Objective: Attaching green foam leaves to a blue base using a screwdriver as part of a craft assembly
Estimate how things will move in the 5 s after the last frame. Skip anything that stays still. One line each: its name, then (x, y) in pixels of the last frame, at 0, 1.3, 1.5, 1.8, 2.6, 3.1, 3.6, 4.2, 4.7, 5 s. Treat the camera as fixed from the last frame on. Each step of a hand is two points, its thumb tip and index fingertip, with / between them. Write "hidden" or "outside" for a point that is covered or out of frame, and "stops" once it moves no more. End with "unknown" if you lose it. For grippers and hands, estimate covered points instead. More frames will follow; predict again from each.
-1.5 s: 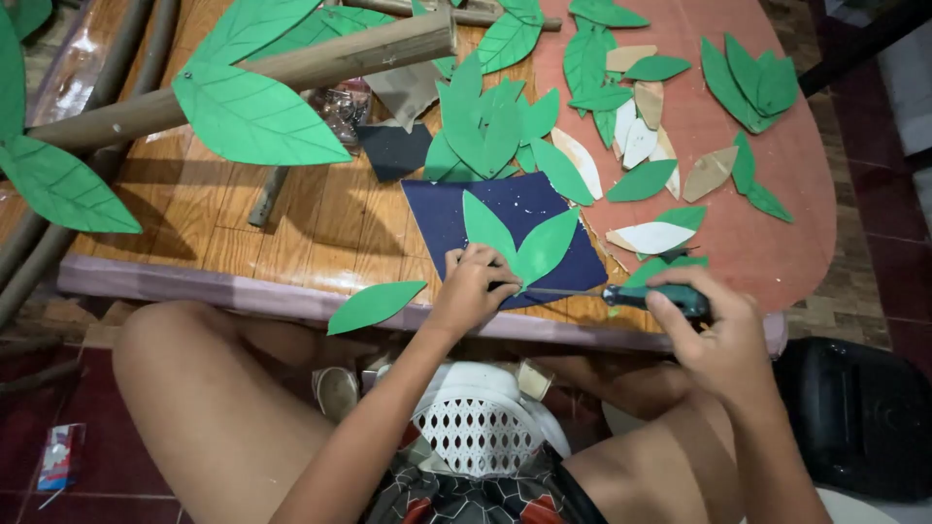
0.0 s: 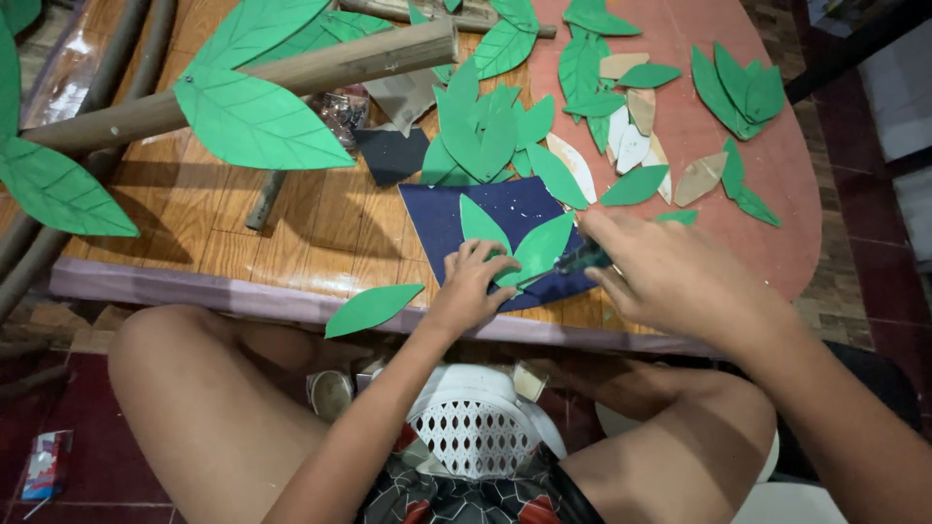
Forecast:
green-handled screwdriver: (568, 263) (564, 259) (561, 258) (563, 264) (544, 263) (537, 265) (529, 266) (543, 262) (524, 271) (539, 268)
V-shaped pair of green foam leaves: (515, 252) (515, 252) (514, 250) (515, 251) (510, 251) (494, 237) (504, 250) stops
right hand: (600, 279)/(592, 245) (585, 265)/(589, 244) (576, 266)/(574, 240) (585, 274)/(587, 254) (563, 259)/(575, 257) (531, 266)/(526, 264) (546, 270)/(539, 247) (580, 251)/(569, 254) (539, 267)/(534, 257) (552, 282)/(543, 247)

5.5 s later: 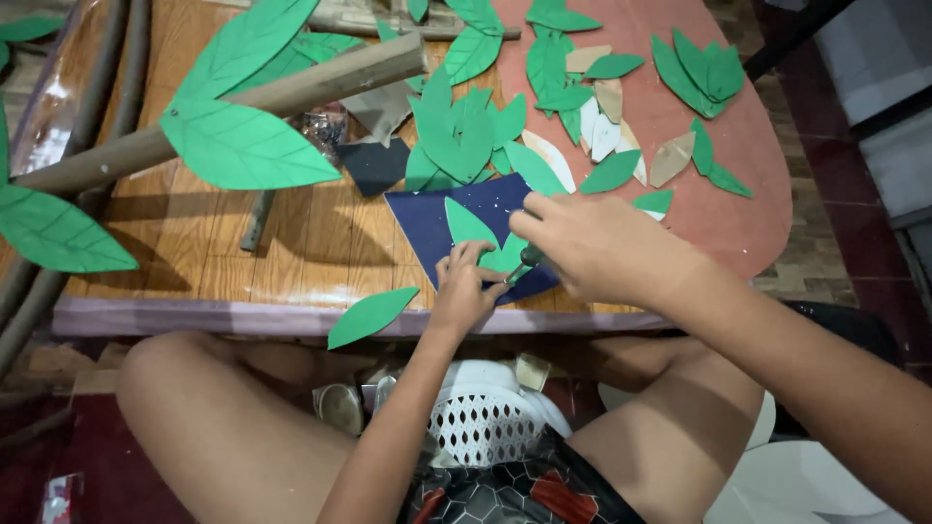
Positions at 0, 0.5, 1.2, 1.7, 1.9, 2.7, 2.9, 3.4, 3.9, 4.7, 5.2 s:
right hand: (548, 257)/(534, 234) (565, 261)/(547, 234) (528, 263)/(537, 227) (552, 270)/(527, 219) (563, 242)/(536, 230) (532, 255)/(553, 236) (564, 252)/(550, 232) (552, 248)/(545, 237) (559, 255)/(529, 254) (563, 247)/(548, 247) (540, 252)/(544, 219)

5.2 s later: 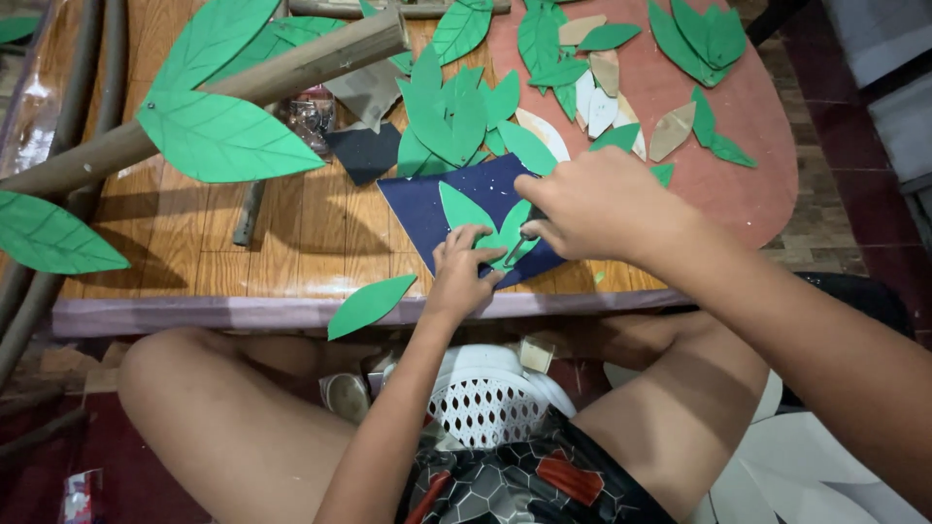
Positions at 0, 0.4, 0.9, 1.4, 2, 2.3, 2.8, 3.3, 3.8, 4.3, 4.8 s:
right hand: (534, 232)/(537, 198) (523, 246)/(525, 213) (526, 248)/(529, 207) (538, 246)/(520, 201) (553, 234)/(538, 202) (560, 243)/(542, 211) (542, 247)/(539, 210) (516, 258)/(496, 207) (544, 236)/(536, 195) (558, 240)/(546, 218) (532, 239)/(520, 211)

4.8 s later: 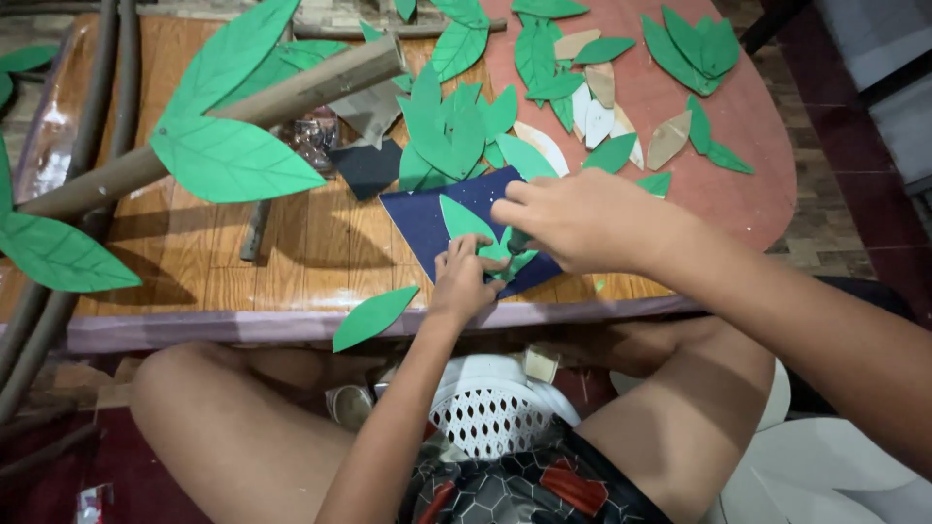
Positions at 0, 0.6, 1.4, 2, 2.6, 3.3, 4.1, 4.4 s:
green-handled screwdriver: (517, 243) (523, 238) (523, 252) (574, 242) (532, 241) (522, 242) stops
right hand: (531, 249)/(518, 222) (528, 248)/(529, 207) (537, 259)/(523, 243) (600, 253)/(588, 232) (537, 238)/(545, 206) (523, 246)/(527, 214) (550, 242)/(529, 227) (533, 253)/(529, 220)

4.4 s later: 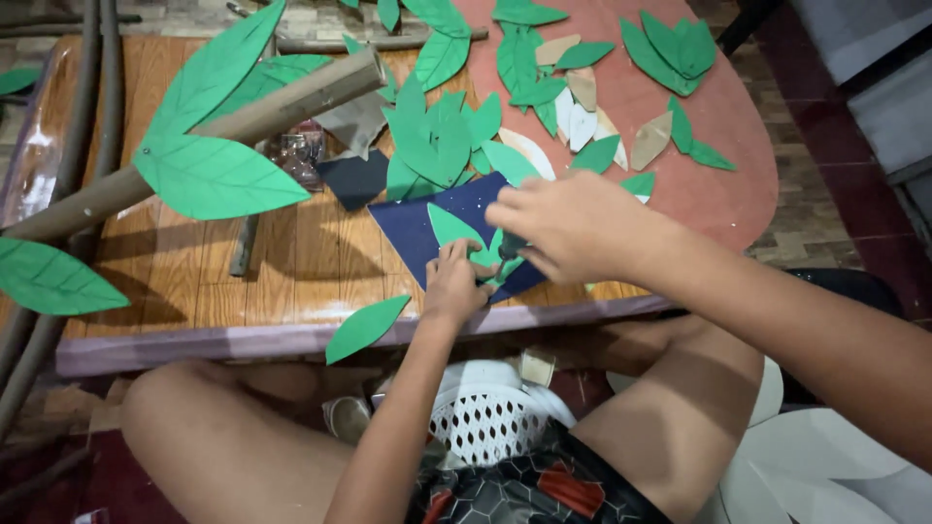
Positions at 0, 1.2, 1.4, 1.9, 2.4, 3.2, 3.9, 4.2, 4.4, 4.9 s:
green-handled screwdriver: (510, 247) (525, 245) (510, 246) (517, 244) (577, 221) (571, 214) (593, 200) stops
V-shaped pair of green foam leaves: (481, 247) (489, 243) (488, 246) (489, 247) (496, 245) (501, 231) (502, 226) (499, 228) (496, 231) (500, 224)
left hand: (494, 287)/(497, 272) (491, 283)/(497, 272) (493, 285)/(498, 273) (492, 285)/(497, 272) (492, 292)/(497, 260) (498, 266)/(506, 235) (503, 253)/(504, 247) (498, 254)/(497, 250) (497, 264)/(495, 251) (495, 252)/(499, 247)
right hand: (520, 256)/(515, 224) (542, 254)/(536, 221) (516, 243)/(543, 216) (523, 247)/(550, 212) (628, 216)/(622, 235) (577, 244)/(612, 214) (519, 255)/(521, 247) (533, 254)/(525, 240) (521, 261)/(521, 240) (527, 262)/(530, 225)

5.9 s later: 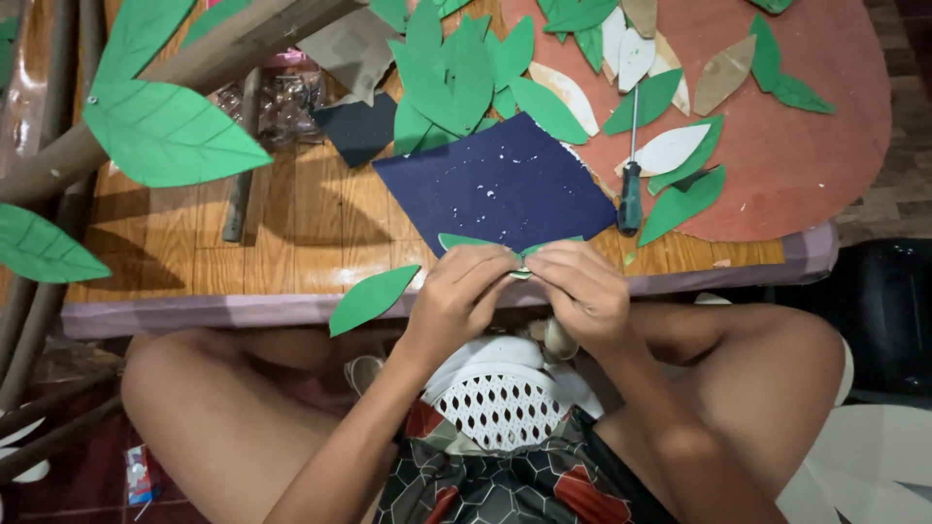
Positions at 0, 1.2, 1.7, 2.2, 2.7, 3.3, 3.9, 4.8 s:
green-handled screwdriver: (632, 160) (632, 160) (632, 160) (632, 160) (632, 160) (622, 180) (640, 141) (551, 217)
V-shaped pair of green foam leaves: (515, 252) (517, 269) (537, 309) (517, 299) (519, 290) (513, 311) (487, 221) (484, 212)
left hand: (515, 273)/(519, 263) (518, 301)/(525, 295) (522, 364)/(544, 362) (509, 296)/(514, 290) (516, 310)/(518, 301) (492, 308)/(497, 295) (499, 264)/(506, 260) (495, 261)/(500, 244)
right hand: (527, 270)/(526, 268) (531, 300)/(531, 292) (564, 365)/(560, 364) (522, 287)/(526, 290) (537, 304)/(557, 271) (630, 186)/(619, 162) (644, 160)/(644, 151) (540, 224)/(548, 210)

